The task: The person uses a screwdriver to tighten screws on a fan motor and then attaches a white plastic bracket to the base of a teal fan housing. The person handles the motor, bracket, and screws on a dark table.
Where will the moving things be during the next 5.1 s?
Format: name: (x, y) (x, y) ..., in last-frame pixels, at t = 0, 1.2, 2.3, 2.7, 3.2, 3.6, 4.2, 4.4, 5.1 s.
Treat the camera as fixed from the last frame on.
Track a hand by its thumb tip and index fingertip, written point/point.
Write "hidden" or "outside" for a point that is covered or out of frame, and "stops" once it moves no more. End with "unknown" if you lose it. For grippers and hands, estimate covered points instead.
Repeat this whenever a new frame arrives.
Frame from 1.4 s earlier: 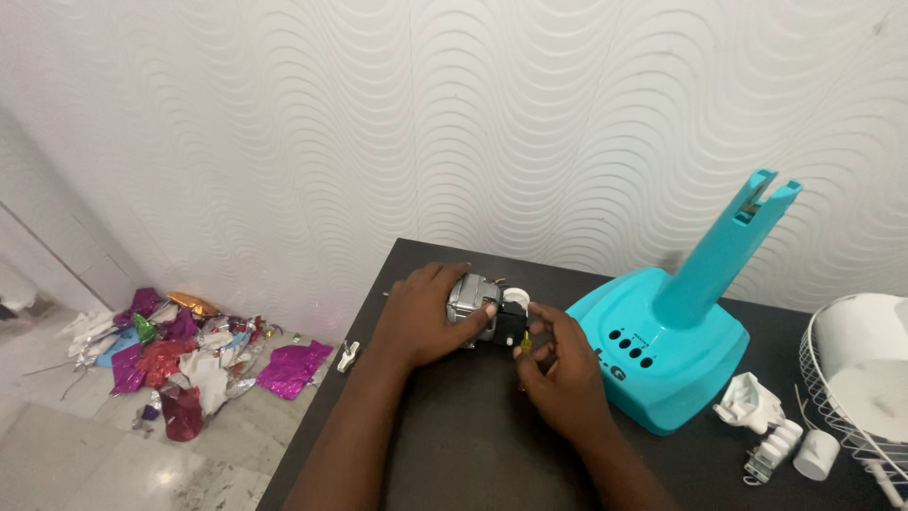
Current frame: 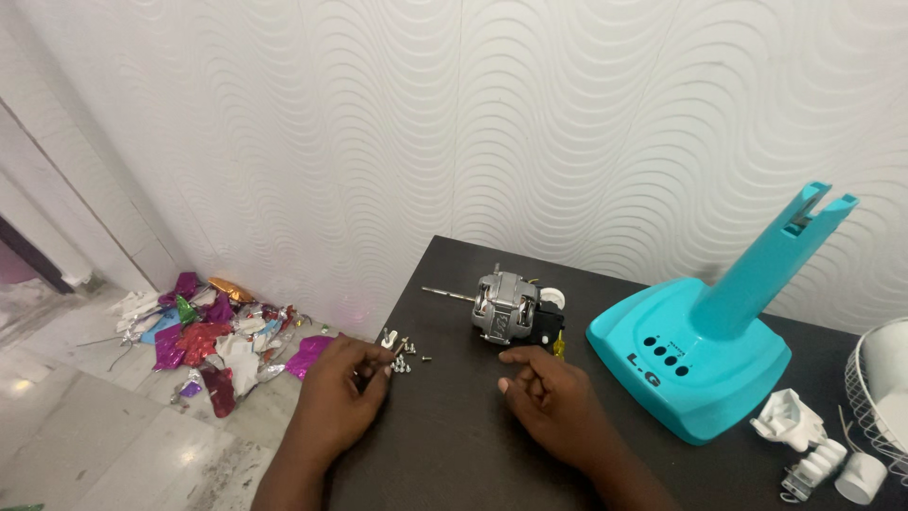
silver fan motor with shaft and black gearbox: (506, 308) (506, 308) (506, 308) (506, 308) (506, 308) (506, 308) (508, 309) (512, 309) (528, 309)
small metal screw: hidden hidden hidden (518, 358) (543, 342) (564, 328) hidden hidden hidden
left hand: (386, 372)/(388, 354) (392, 373)/(393, 363) (410, 370)/(400, 364) (507, 355)/(508, 353) (571, 321)/(559, 322) (556, 308)/(542, 315) (469, 285)/(414, 292) (480, 278)/(465, 284) (513, 266)/(478, 264)
right hand: (503, 388)/(502, 360) (506, 389)/(503, 366) (520, 371)/(520, 354) (522, 373)/(527, 350) (561, 338)/(570, 332) (565, 338)/(573, 332) (560, 334)/(565, 325) (563, 338)/(565, 329) (583, 331)/(586, 332)

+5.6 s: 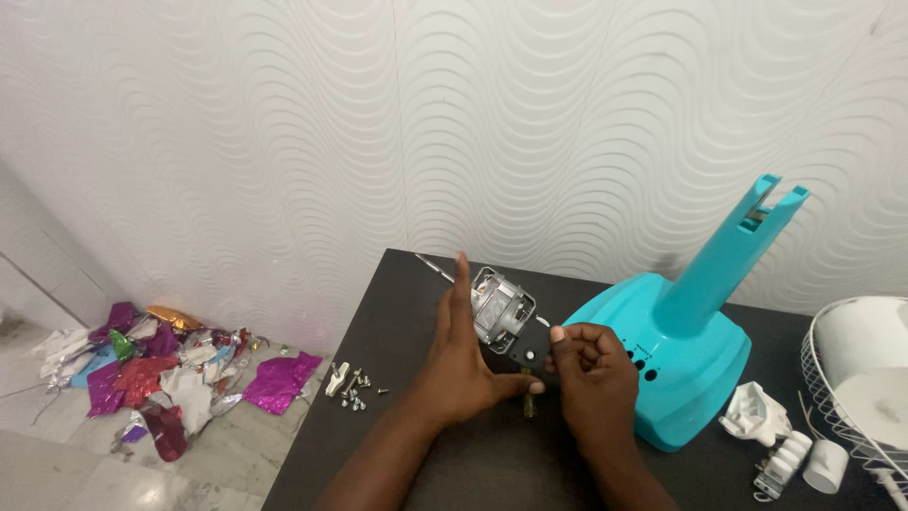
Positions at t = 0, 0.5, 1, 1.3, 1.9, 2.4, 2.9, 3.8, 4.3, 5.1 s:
silver fan motor with shaft and black gearbox: (498, 311) (495, 311) (489, 311) (489, 309) (486, 305) (486, 305) (483, 304) stops
left hand: (540, 388)/(452, 260) (523, 369)/(487, 266) (507, 360)/(481, 262) (497, 349)/(479, 259) (496, 344)/(473, 259) (498, 339)/(468, 261) (497, 337)/(467, 261) (495, 338)/(468, 262) (492, 346)/(465, 268) (488, 341)/(469, 267)
right hand: (558, 331)/(562, 336) (554, 333)/(557, 334) (551, 335)/(554, 333) (550, 333)/(551, 330) (535, 343)/(548, 320) (527, 347)/(540, 332) (515, 357)/(527, 341) (529, 355)/(529, 349) (542, 496)/(534, 481) outside

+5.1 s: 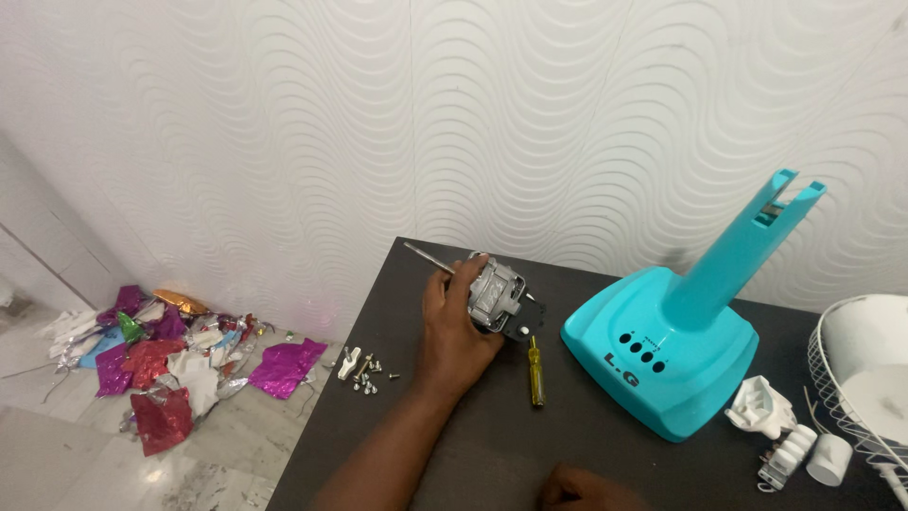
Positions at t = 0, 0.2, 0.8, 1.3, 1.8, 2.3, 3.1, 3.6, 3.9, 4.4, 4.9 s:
right hand: (546, 509)/(549, 509) (550, 506)/(550, 509) (525, 418)/(536, 404) (519, 345)/(529, 332) (518, 343)/(531, 322) (514, 342)/(526, 330) (507, 345)/(519, 331) stops

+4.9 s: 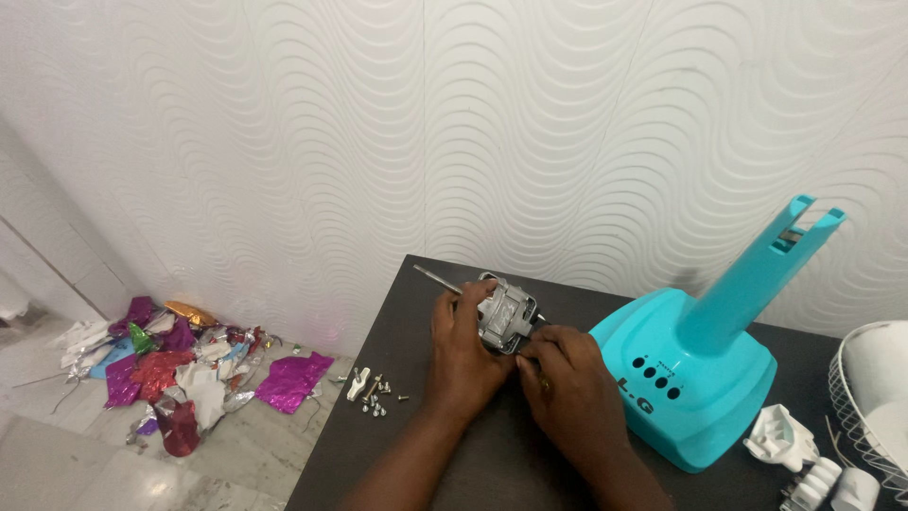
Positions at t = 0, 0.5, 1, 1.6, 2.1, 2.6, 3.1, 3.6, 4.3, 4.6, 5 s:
silver fan motor with shaft and black gearbox: (505, 315) (504, 317) (503, 317) (505, 316) (504, 316) (506, 317) (505, 315) (491, 309) (473, 303) stops
yellow-handled screwdriver: (545, 383) (545, 383) (545, 383) (545, 383) (545, 383) (545, 383) (545, 383) (544, 379) (534, 369) (540, 358) (537, 359)
left hand: (522, 354)/(492, 281) (521, 348)/(492, 280) (519, 352)/(490, 284) (520, 351)/(492, 282) (518, 350)/(491, 280) (522, 353)/(492, 283) (523, 357)/(491, 283) (503, 342)/(476, 276) (484, 335)/(458, 271) (484, 334)/(462, 269) (482, 337)/(468, 272)
right hand: (519, 364)/(530, 347) (520, 366)/(520, 351) (524, 365)/(532, 350) (524, 364)/(535, 349) (534, 357)/(551, 343) (525, 364)/(532, 354) (520, 369)/(523, 353) (539, 367)/(552, 358) (530, 385)/(530, 359) (534, 369)/(540, 352) (533, 373)/(537, 357)

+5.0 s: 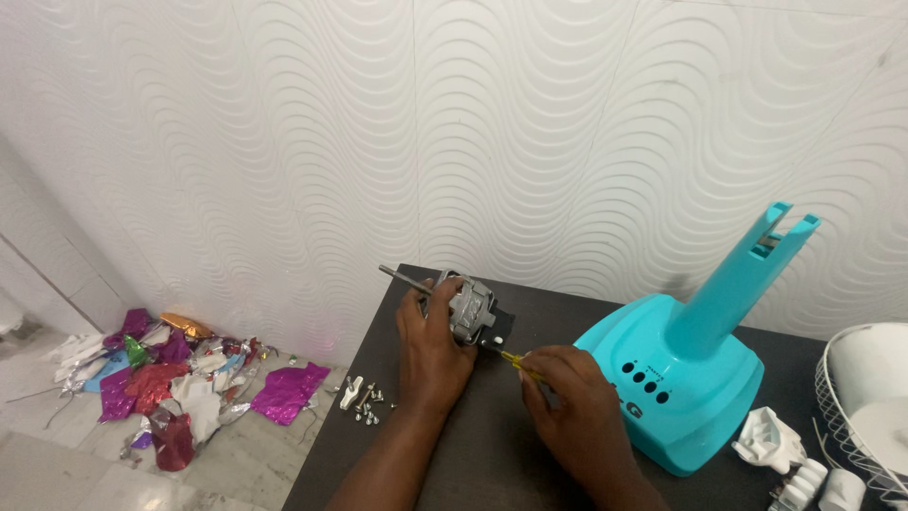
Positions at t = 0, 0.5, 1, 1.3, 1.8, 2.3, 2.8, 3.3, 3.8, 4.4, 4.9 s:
left hand: (474, 344)/(460, 280) (477, 347)/(464, 282) (480, 348)/(476, 287) (477, 348)/(468, 286) (476, 346)/(467, 283) (475, 347)/(468, 285) (481, 350)/(473, 288) stops
right hand: (524, 380)/(528, 364) (526, 383)/(515, 371) (525, 378)/(548, 347) (520, 379)/(557, 386) (516, 375)/(556, 386) (516, 375)/(545, 369) (523, 376)/(548, 363) (502, 389)/(525, 378) (519, 377)/(552, 397) (519, 378)/(544, 384) (520, 386)/(531, 361)

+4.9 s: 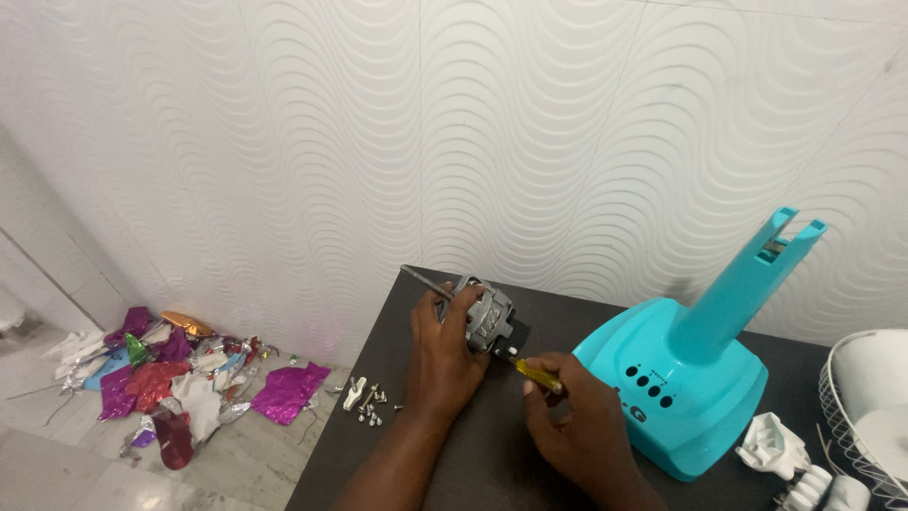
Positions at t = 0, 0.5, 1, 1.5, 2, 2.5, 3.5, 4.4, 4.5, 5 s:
yellow-handled screwdriver: (535, 373) (537, 372) (543, 381) (534, 378) (529, 380) (582, 364) (542, 385) (555, 378) (553, 373) (549, 375)
left hand: (487, 350)/(479, 287) (485, 353)/(478, 288) (487, 351)/(480, 288) (487, 352)/(480, 287) (486, 353)/(477, 288) (494, 348)/(475, 286) (499, 358)/(485, 290) (487, 345)/(460, 282) stops
right hand: (524, 385)/(535, 361) (522, 374)/(531, 363) (526, 378)/(555, 398) (519, 382)/(555, 396) (512, 386)/(522, 367) (561, 355)/(564, 348) (517, 382)/(535, 321) (541, 375)/(554, 358) (540, 373)/(554, 358) (535, 374)/(546, 363)

